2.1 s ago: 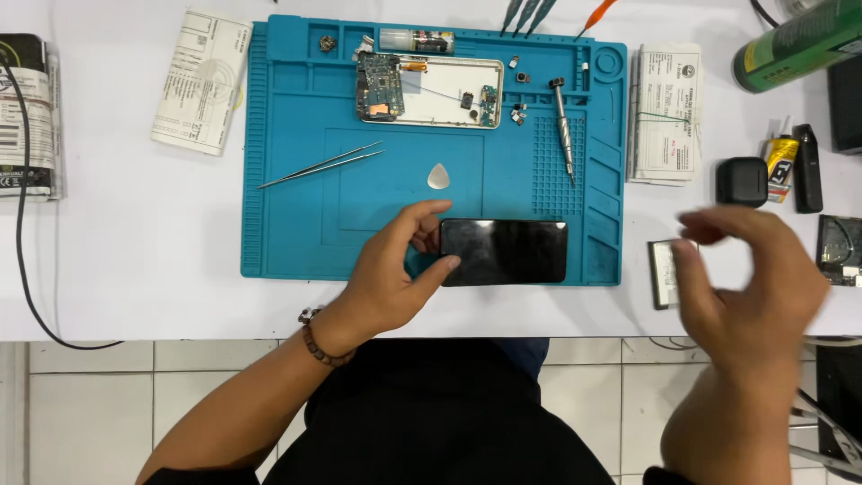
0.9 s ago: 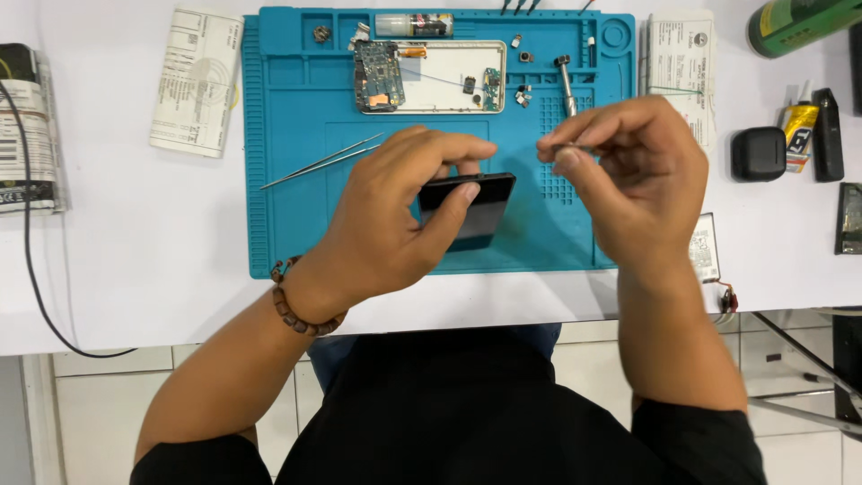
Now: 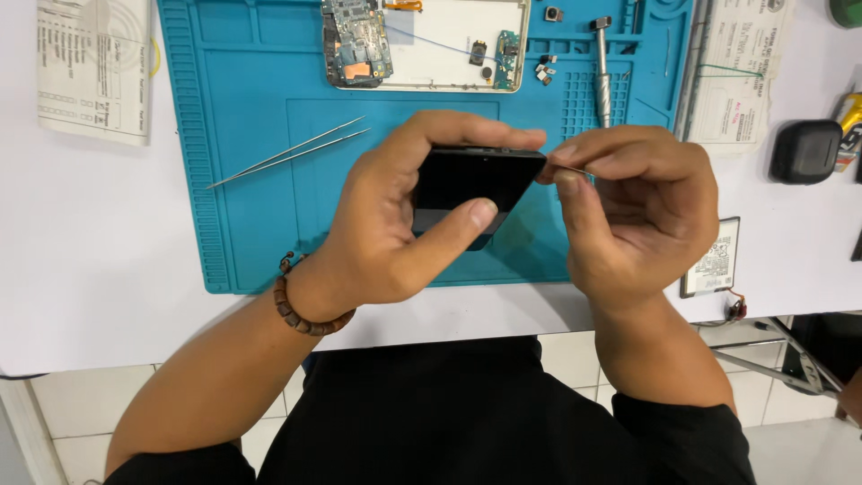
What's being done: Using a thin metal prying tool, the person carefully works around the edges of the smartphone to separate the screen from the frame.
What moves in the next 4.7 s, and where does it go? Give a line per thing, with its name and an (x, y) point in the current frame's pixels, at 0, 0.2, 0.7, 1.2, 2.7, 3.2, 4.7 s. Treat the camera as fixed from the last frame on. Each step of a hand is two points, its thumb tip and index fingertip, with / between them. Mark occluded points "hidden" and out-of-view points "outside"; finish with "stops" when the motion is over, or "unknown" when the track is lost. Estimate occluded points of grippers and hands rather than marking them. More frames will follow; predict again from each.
black smartphone screen and frame assembly: (471, 193) (472, 184) (474, 191) (469, 201) (465, 212) (462, 213) (459, 234)
thin metal prying pick: (568, 168) (568, 180) (570, 197) (562, 200) (576, 210) (575, 198) (580, 228)
left hand: (494, 211)/(508, 143) (472, 204)/(501, 149) (444, 167)/(525, 163) (437, 187)/(519, 173) (424, 199)/(520, 193) (416, 198)/(516, 191) (419, 230)/(517, 216)
right hand: (572, 172)/(609, 177) (569, 176)/(609, 178) (564, 188)/(595, 206) (563, 190)/(578, 224) (563, 198)/(593, 218) (570, 195)/(597, 198) (581, 215)/(585, 234)

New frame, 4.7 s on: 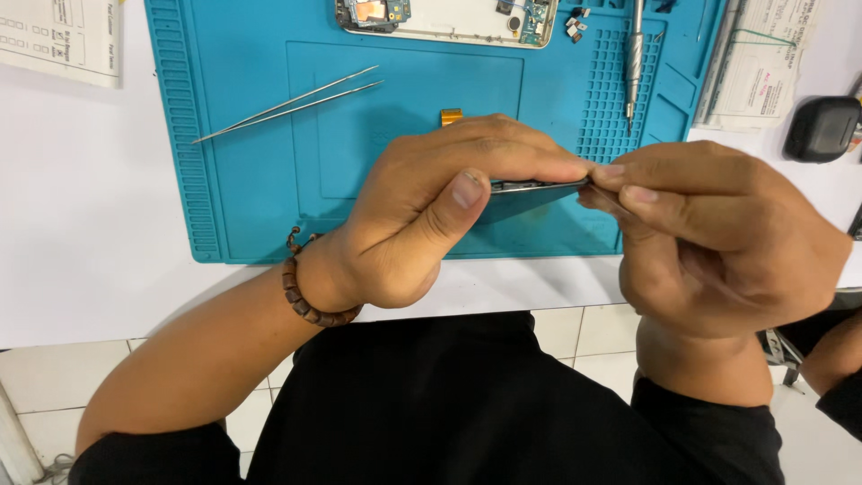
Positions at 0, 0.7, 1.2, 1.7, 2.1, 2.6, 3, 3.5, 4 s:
black smartphone screen and frame assembly: (515, 197) (527, 226) (552, 271) (562, 274) (555, 250) (613, 246) (591, 249) (597, 246) (598, 246)
thin metal prying pick: (609, 198) (612, 223) (624, 266) (623, 266) (625, 244) (623, 247) (613, 256) stops
left hand: (477, 189)/(575, 178) (489, 233)/(582, 219) (529, 288)/(597, 264) (538, 289)/(591, 263) (553, 268)/(573, 236) (601, 277)/(599, 272) (584, 276)/(588, 280) (587, 277)/(589, 278) (583, 268)/(591, 274)
right hand: (630, 182)/(636, 202) (632, 228)/(641, 227) (630, 262)/(644, 272) (633, 259)/(642, 274) (621, 246)/(635, 252) (631, 250)/(635, 249) (631, 260)/(632, 261) (633, 256)/(629, 263) (635, 243)/(624, 264)

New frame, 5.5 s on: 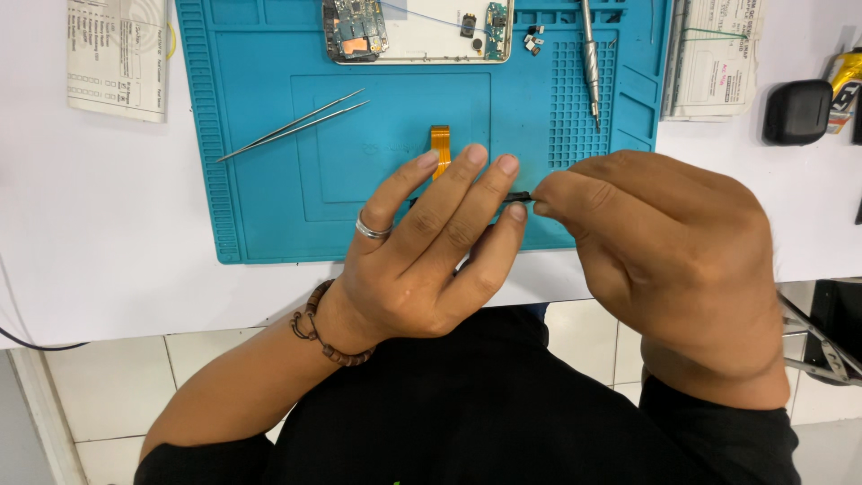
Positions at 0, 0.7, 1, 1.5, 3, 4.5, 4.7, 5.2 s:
black smartphone screen and frame assembly: (513, 197) (514, 201) (512, 201) (521, 205) (528, 215) (517, 221) stops
thin metal prying pick: (537, 201) (537, 205) (538, 203) (542, 209) (537, 251) (541, 268) stops
left hand: (513, 222)/(515, 227) (518, 224)/(520, 232) (516, 222)/(519, 227) (515, 213)/(523, 229) (519, 246)/(530, 247) (524, 283)/(521, 276) stops
right hand: (609, 192)/(548, 209) (592, 190)/(553, 208) (584, 190)/(549, 205) (554, 207)/(543, 218) (538, 263)/(550, 240) (572, 265)/(549, 261) (574, 267)/(547, 262) (568, 272)/(545, 264)

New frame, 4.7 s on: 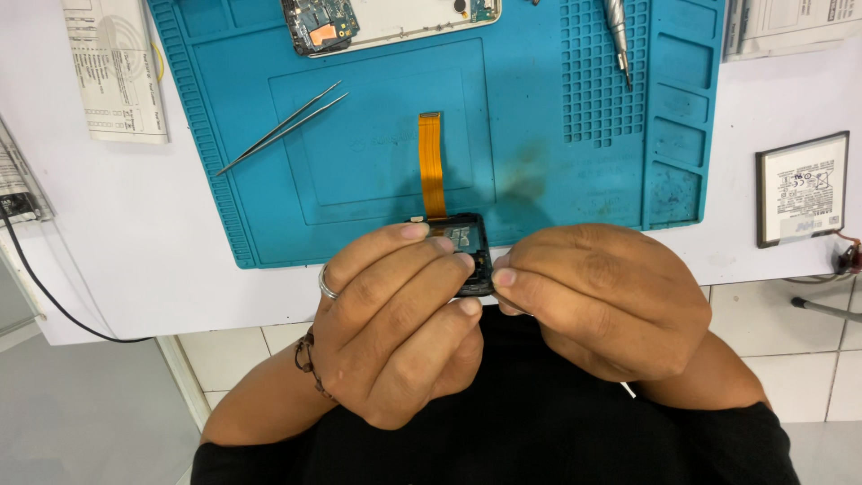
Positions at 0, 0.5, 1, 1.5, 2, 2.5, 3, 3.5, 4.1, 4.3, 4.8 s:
black smartphone screen and frame assembly: (458, 244) (455, 245) (450, 249) (442, 255) (438, 257) (439, 255) (436, 255) (442, 258) (457, 265) (457, 268) (454, 271)
thin metal prying pick: (501, 296) (501, 300) (507, 305) (502, 309) (499, 314) (502, 317) (499, 316) (509, 304) (513, 300) stops
left hand: (458, 326)/(468, 312) (457, 332)/(462, 319) (450, 337)/(464, 323) (440, 336)/(460, 324) (433, 331)/(461, 327) (439, 343)/(451, 339) (428, 342)/(448, 334) (427, 331)/(451, 321) (444, 320)/(454, 316) (440, 311)/(454, 310) (429, 307)/(450, 303)
right hand: (542, 294)/(508, 288) (536, 299)/(506, 291) (520, 305)/(504, 290) (516, 315)/(511, 294) (525, 290)/(506, 290) (524, 297)/(502, 301) (505, 293)/(497, 299) (528, 287)/(504, 290) (520, 300)/(516, 277) (520, 293)/(513, 274) (522, 282)/(513, 271)

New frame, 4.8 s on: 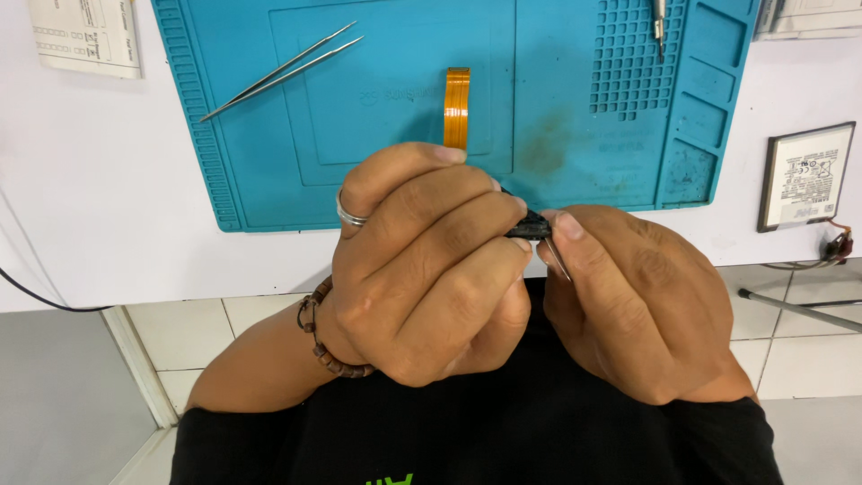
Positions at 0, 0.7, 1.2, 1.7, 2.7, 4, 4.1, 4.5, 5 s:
black smartphone screen and frame assembly: (525, 221) (522, 220) (530, 212) (540, 207) (542, 202) (534, 195) (533, 196) (538, 194) (537, 191)
thin metal prying pick: (556, 257) (564, 246) (561, 243) (561, 236) (532, 249) (519, 263) (525, 261) stops
left hand: (498, 260)/(511, 259) (490, 249)/(510, 251) (514, 251)/(512, 264) (525, 244)/(523, 253) (538, 278)/(524, 270) (533, 273)/(529, 271) (533, 274)/(529, 275) (545, 278)/(532, 278) (549, 278)/(536, 277)
right hand: (566, 246)/(568, 231) (592, 213)/(565, 218) (575, 228)/(564, 233) (587, 223)/(565, 229) (560, 257)/(545, 242) (515, 263)/(538, 248) (521, 259)/(544, 246) (532, 274)/(548, 252) (534, 275)/(550, 248)

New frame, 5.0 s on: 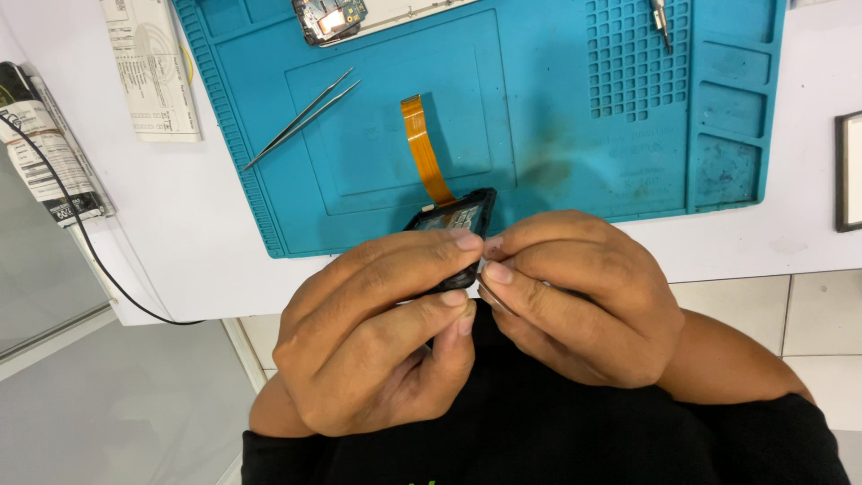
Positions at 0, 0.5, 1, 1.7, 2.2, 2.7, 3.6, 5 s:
left hand: (465, 310)/(456, 309) (469, 308)/(461, 305) (468, 296)/(459, 295) (472, 292)/(461, 296) (472, 292)/(464, 293) (465, 287)/(460, 290) (465, 294)/(458, 298) (473, 306)/(465, 312)
right hand: (497, 299)/(499, 274) (500, 300)/(502, 276) (501, 277)/(497, 261) (504, 282)/(502, 262) (503, 286)/(508, 264) (513, 271)/(498, 251) (519, 260)/(500, 252) (502, 292)/(514, 280)

